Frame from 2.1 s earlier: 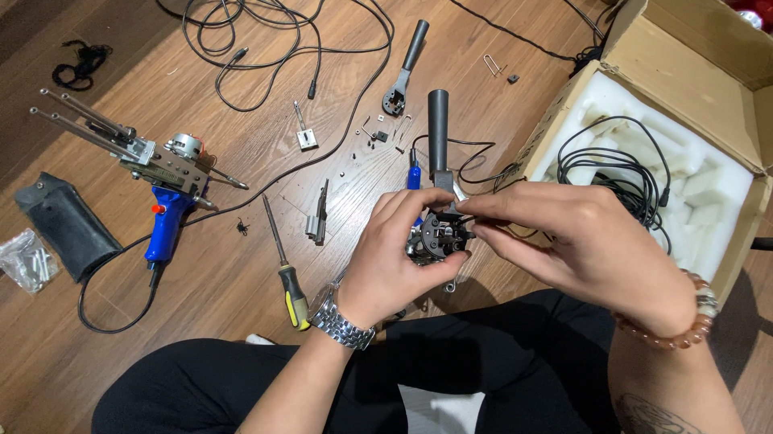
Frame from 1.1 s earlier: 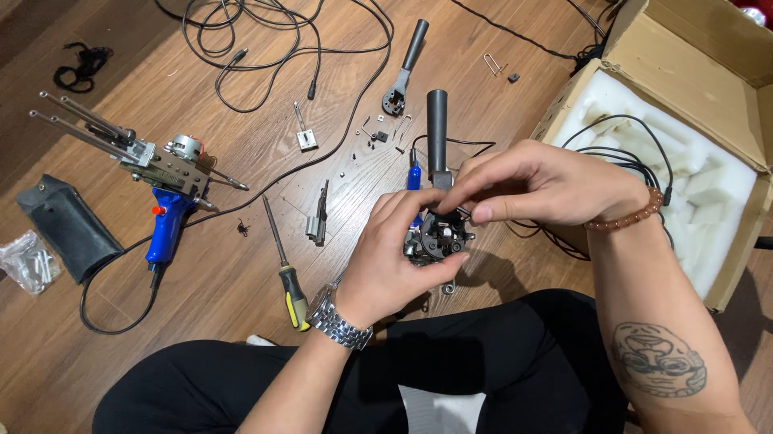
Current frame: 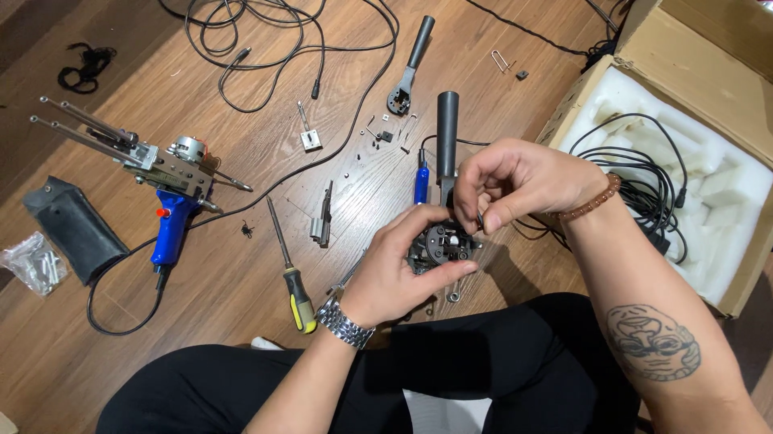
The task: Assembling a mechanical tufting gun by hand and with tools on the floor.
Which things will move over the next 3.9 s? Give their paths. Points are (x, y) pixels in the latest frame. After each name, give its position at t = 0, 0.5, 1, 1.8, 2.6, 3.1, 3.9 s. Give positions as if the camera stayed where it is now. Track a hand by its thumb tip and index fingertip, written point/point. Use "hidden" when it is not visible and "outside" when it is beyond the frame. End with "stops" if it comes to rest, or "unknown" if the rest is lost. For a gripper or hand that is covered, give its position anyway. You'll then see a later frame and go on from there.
right hand: (482, 237)/(464, 216) (477, 237)/(467, 213) (465, 241)/(456, 199) (498, 247)/(487, 233) (496, 237)/(474, 222) (489, 232)/(478, 222) (480, 239)/(505, 235)

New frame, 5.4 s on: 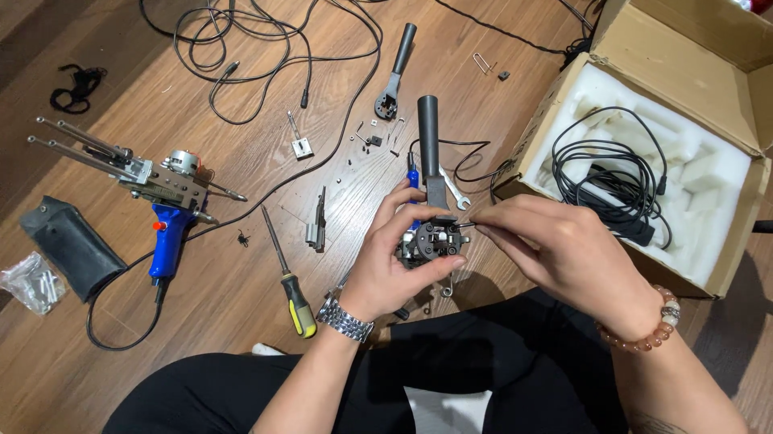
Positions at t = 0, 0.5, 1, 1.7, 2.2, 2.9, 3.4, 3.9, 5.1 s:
small black hex key: (469, 224) (481, 208) (469, 224) (460, 236) (461, 240) (471, 243) stops
black tufting gun power cord: (638, 118) (638, 118) (638, 118) (638, 118) (638, 118) (641, 125) (637, 55) (485, 52) (490, 62)
long black power adapter cable: (239, 68) (239, 68) (239, 68) (239, 68) (239, 68) (239, 68) (239, 68) (250, 15) outside
left hand: (457, 262)/(448, 219) (456, 262)/(448, 218) (396, 198)/(442, 148) (403, 188)/(406, 177) (389, 196)/(395, 188) (333, 165)/(315, 119) (260, 118)/(257, 111) (221, 106)/(222, 104) (376, 75)/(384, 71)
right hand: (485, 240)/(473, 220) (502, 218)/(493, 205) (474, 239)/(473, 244) (470, 245)/(476, 235) (470, 246)/(473, 233) (662, 185)/(677, 190) (714, 78)/(702, 88) (465, 26)/(465, 17) (407, 57)/(408, 61)

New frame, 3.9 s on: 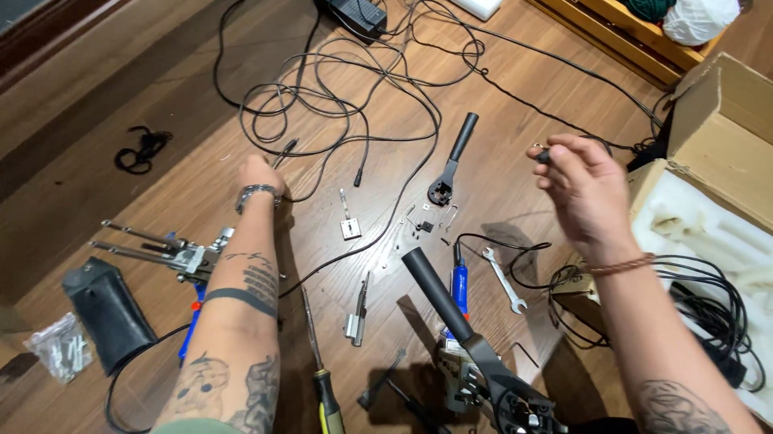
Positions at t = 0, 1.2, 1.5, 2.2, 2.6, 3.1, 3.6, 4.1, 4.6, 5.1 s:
silver tufting gun with blue grip and black side handle: (483, 368) (483, 368) (483, 368) (478, 370) (533, 297) (536, 267) (527, 269) (547, 278) (554, 271) (558, 277)
long black power adapter cable: (320, 115) (339, 107) (334, 106) (324, 115) stops
left hand: (272, 179)/(273, 175) (442, 181)/(450, 176) (459, 167)/(462, 157) (451, 324)/(445, 317) (443, 249)/(427, 266) (409, 287)/(404, 310) (413, 289)/(407, 308) (426, 299)/(414, 324) (429, 297)/(415, 325) (431, 306)/(417, 336)
right hand: (551, 151)/(551, 143) (475, 162)/(474, 164) (485, 153)/(483, 160) (569, 254)/(550, 238) (540, 402)/(554, 335) (595, 345)/(582, 313) (555, 344)/(556, 298) (586, 353)/(562, 323) (605, 319)/(556, 315) (604, 325)/(556, 322)

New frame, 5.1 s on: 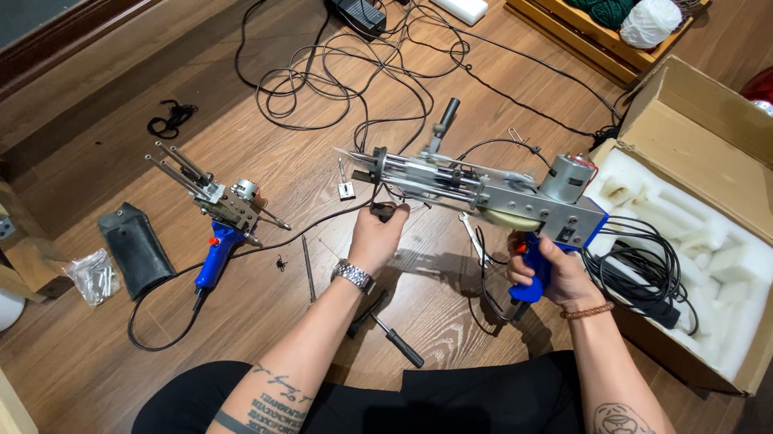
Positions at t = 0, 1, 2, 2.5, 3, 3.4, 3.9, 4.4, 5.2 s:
silver tufting gun with blue grip and black side handle: (507, 203) (469, 242) (503, 210) (500, 203) (501, 202) (499, 201) stops
right hand: (543, 241)/(509, 245) (506, 288)/(506, 265) (518, 270)/(509, 261) (519, 267)/(505, 258) (518, 267)/(503, 257) (517, 269)/(507, 259) (512, 266)/(502, 263) (515, 269)/(503, 256) (514, 267)/(494, 252)

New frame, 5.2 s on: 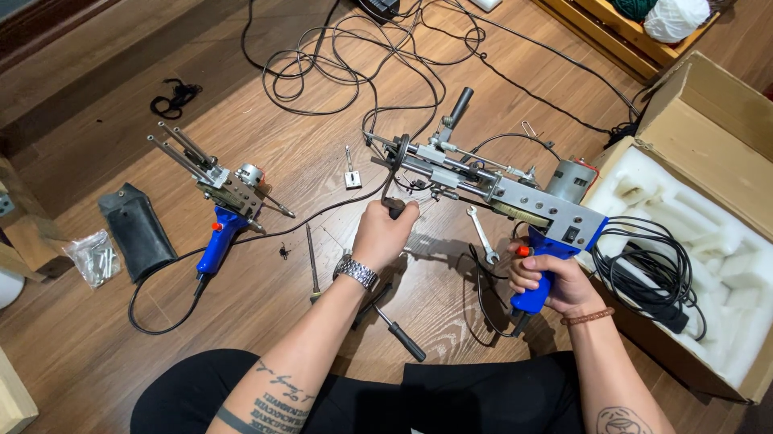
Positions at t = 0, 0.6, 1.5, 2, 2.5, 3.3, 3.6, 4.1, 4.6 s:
silver tufting gun with blue grip and black side handle: (507, 197) (507, 197) (484, 212) (469, 218) (475, 219) (479, 228) (479, 229) (479, 228) (476, 223)
left hand: (414, 208)/(401, 232) (417, 210)/(401, 232) (395, 202)/(383, 227) (370, 193)/(347, 207) (370, 192)/(349, 205) (382, 195)/(356, 208) stops
right hand: (525, 265)/(505, 250) (525, 266)/(510, 252) (502, 273)/(500, 287) (474, 285)/(483, 294) (487, 290)/(481, 277) (480, 286)/(482, 267) (493, 269)/(495, 250) (514, 266)/(513, 253) (511, 275)/(497, 271)

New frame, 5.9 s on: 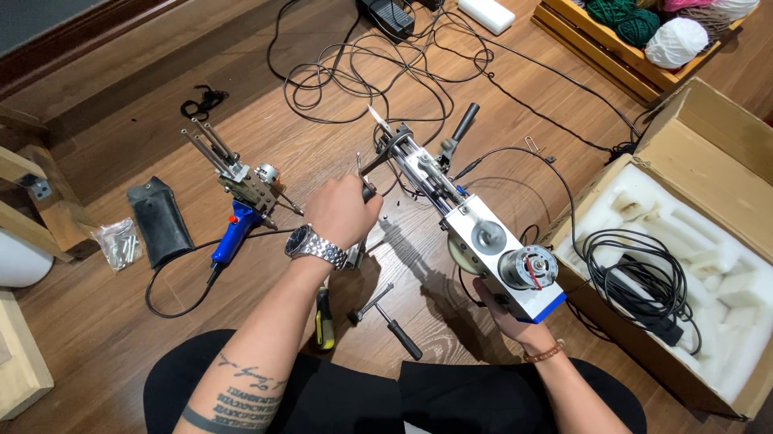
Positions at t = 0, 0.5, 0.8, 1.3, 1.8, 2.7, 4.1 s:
silver tufting gun with blue grip and black side handle: (473, 224) (477, 234) (481, 241) (470, 237) (448, 248) (469, 212) (464, 257)
left hand: (380, 200)/(361, 210) (384, 190)/(366, 209) (397, 179)/(376, 199) (386, 184)/(366, 204) (377, 205)/(363, 216) (383, 204)/(364, 225) (409, 239)/(406, 235)
right hand: (476, 274)/(476, 277) (474, 272)/(472, 261) (475, 272)/(479, 251) (477, 282)/(492, 244) (495, 284)/(504, 228) (499, 278)/(543, 234) (516, 211)/(516, 198)

